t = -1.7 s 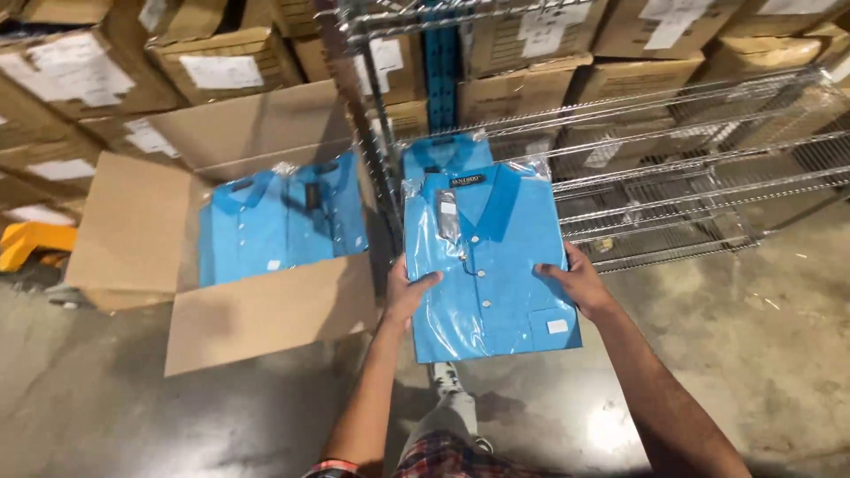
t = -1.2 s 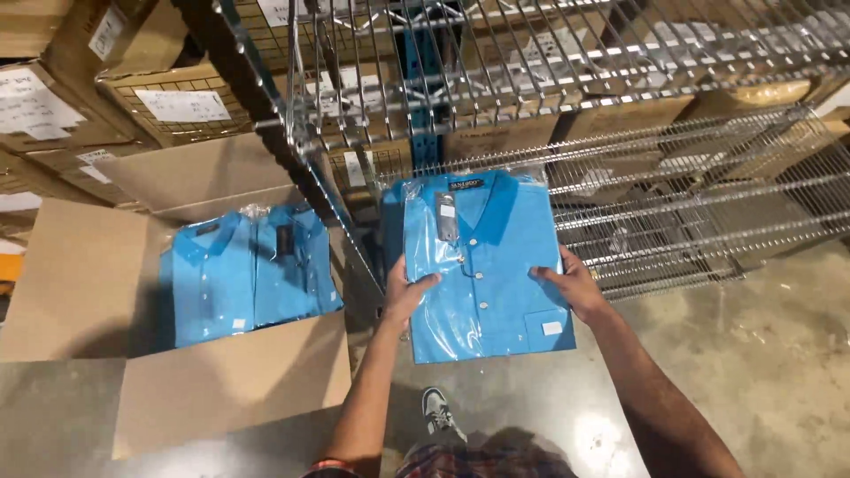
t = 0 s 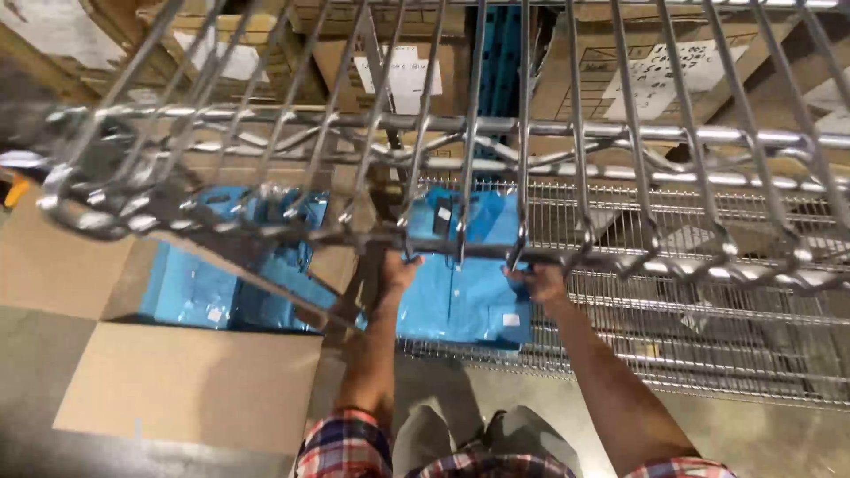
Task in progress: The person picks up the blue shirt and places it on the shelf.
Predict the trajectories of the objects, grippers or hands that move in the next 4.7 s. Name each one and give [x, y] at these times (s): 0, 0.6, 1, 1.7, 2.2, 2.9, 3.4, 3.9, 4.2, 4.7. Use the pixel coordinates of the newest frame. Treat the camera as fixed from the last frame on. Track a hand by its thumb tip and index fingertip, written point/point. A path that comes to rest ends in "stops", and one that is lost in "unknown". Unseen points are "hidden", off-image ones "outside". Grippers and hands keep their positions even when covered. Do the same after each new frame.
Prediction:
bagged blue polo shirts: [197, 270] [197, 270] [197, 270] [197, 270] [197, 270] [197, 270] [197, 270] [197, 270] [197, 270] [220, 263]
left hand: [426, 259]/[411, 248] [429, 262]/[409, 234] [421, 244]/[404, 231] [365, 252]/[394, 240] [347, 323]/[374, 300] [185, 438]/[211, 413] [160, 389]/[178, 374] [143, 329]/[153, 319] [180, 301]/[183, 294] [196, 288]/[192, 283]
right hand: [541, 262]/[538, 261] [529, 259]/[524, 263] [528, 269]/[526, 263] [593, 239]/[556, 239] [514, 260]/[484, 272] [314, 362]/[307, 366] [273, 345]/[274, 345] [252, 294]/[256, 294] [261, 298]/[271, 292] [248, 286]/[277, 281]

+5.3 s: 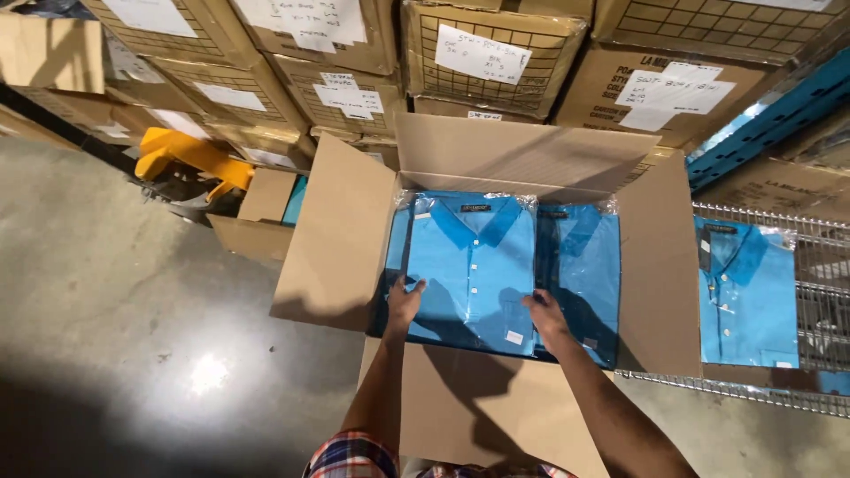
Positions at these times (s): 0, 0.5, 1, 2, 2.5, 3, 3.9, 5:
bagged blue polo shirts: [471, 274] [484, 273] [493, 267] [506, 286] [515, 331] [581, 435] outside [787, 313]
left hand: [424, 281]/[410, 279] [431, 261]/[415, 255] [452, 267]/[423, 237] [450, 288]/[432, 261] [462, 330]/[440, 295] [525, 449]/[487, 403] outside [704, 287]/[668, 267]
right hand: [523, 296]/[527, 292] [532, 283]/[550, 269] [538, 288]/[549, 269] [549, 323]/[565, 293] [559, 372]/[573, 339] [635, 475]/[644, 436] outside outside

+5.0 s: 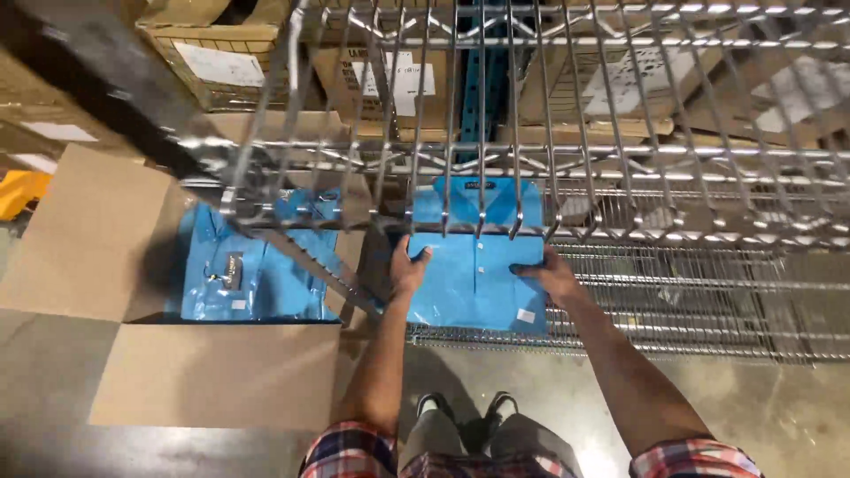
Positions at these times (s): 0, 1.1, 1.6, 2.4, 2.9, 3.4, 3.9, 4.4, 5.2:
left hand: [428, 244]/[408, 232] [421, 246]/[405, 229] [367, 252]/[396, 233] [377, 303]/[402, 279] [278, 393]/[308, 364] [161, 454]/[186, 426] [184, 353]/[198, 340] [185, 302]/[185, 295] [194, 270]/[194, 272]
right hand: [532, 281]/[530, 249] [543, 265]/[533, 261] [617, 226]/[573, 221] [585, 243]/[536, 246] [446, 299]/[415, 307] [327, 363]/[308, 367] [287, 298]/[280, 304] [263, 262]/[268, 261] [228, 253]/[253, 237]

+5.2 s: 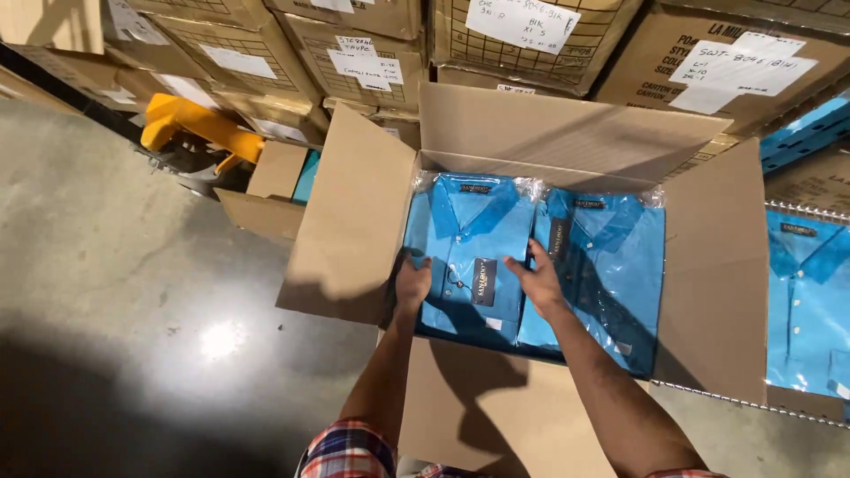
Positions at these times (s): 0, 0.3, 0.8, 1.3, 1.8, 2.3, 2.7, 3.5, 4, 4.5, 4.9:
bagged blue polo shirts with black tag: [473, 259] [481, 260] [492, 262] [516, 242] [525, 241] [538, 268] [584, 345] outside outside outside [814, 313]
left hand: [429, 257]/[414, 255] [429, 255]/[412, 242] [446, 246]/[433, 232] [459, 251]/[430, 210] [464, 241]/[437, 200] [472, 258]/[446, 217] [522, 331]/[489, 277] outside outside outside/[817, 310] [717, 278]/[693, 250]
right hand: [504, 256]/[523, 237] [521, 252]/[535, 229] [546, 250]/[567, 227] [567, 253]/[606, 210] [595, 248]/[628, 214] [602, 279]/[635, 241] [647, 365]/[688, 325] outside outside outside outside

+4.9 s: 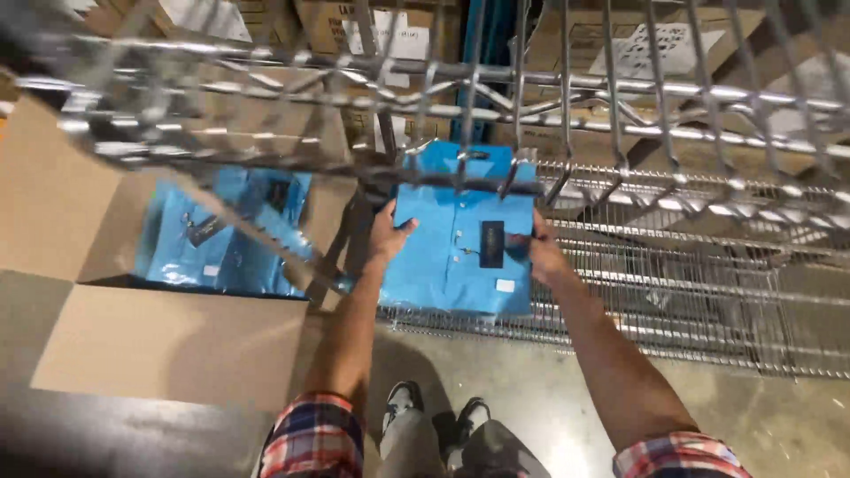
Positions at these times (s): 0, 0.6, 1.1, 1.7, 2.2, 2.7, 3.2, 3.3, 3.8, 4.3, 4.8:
bagged blue polo shirts with black tag: [270, 235] [270, 235] [270, 235] [270, 235] [270, 235] [270, 235] [270, 235] [270, 235] [273, 216] [253, 209] [206, 181]
left hand: [416, 218]/[400, 198] [406, 213]/[387, 196] [401, 207]/[394, 204] [331, 289]/[352, 279] [159, 324]/[187, 309] [166, 285]/[181, 274] [240, 240]/[240, 237] [258, 237]/[253, 232] [267, 234]/[264, 221] [235, 229]/[233, 213] [188, 212]/[185, 196]
right hand: [498, 238]/[519, 201] [487, 236]/[512, 204] [532, 215]/[524, 214] [536, 228]/[502, 231] [339, 287]/[321, 282] [260, 276]/[260, 266] [304, 249]/[310, 236] [304, 247]/[316, 233] [325, 236]/[344, 232] [315, 238]/[345, 224] [282, 209]/[309, 207]

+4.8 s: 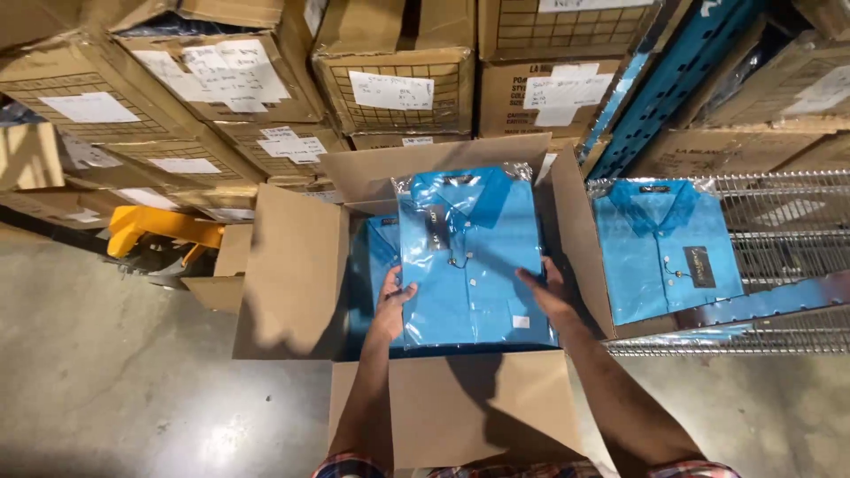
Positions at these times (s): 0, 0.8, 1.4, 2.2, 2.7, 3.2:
bagged blue polo shirts with black tag: [471, 258] [472, 264] [478, 272] [529, 433] outside outside
left hand: [415, 283]/[403, 268] [401, 277]/[395, 238] [385, 265]/[410, 258] [400, 380]/[416, 360] outside/[537, 463] [680, 455]/[673, 429]
right hand: [516, 270]/[530, 262] [521, 261]/[527, 231] [544, 236]/[554, 226] [599, 390]/[586, 343] outside outside

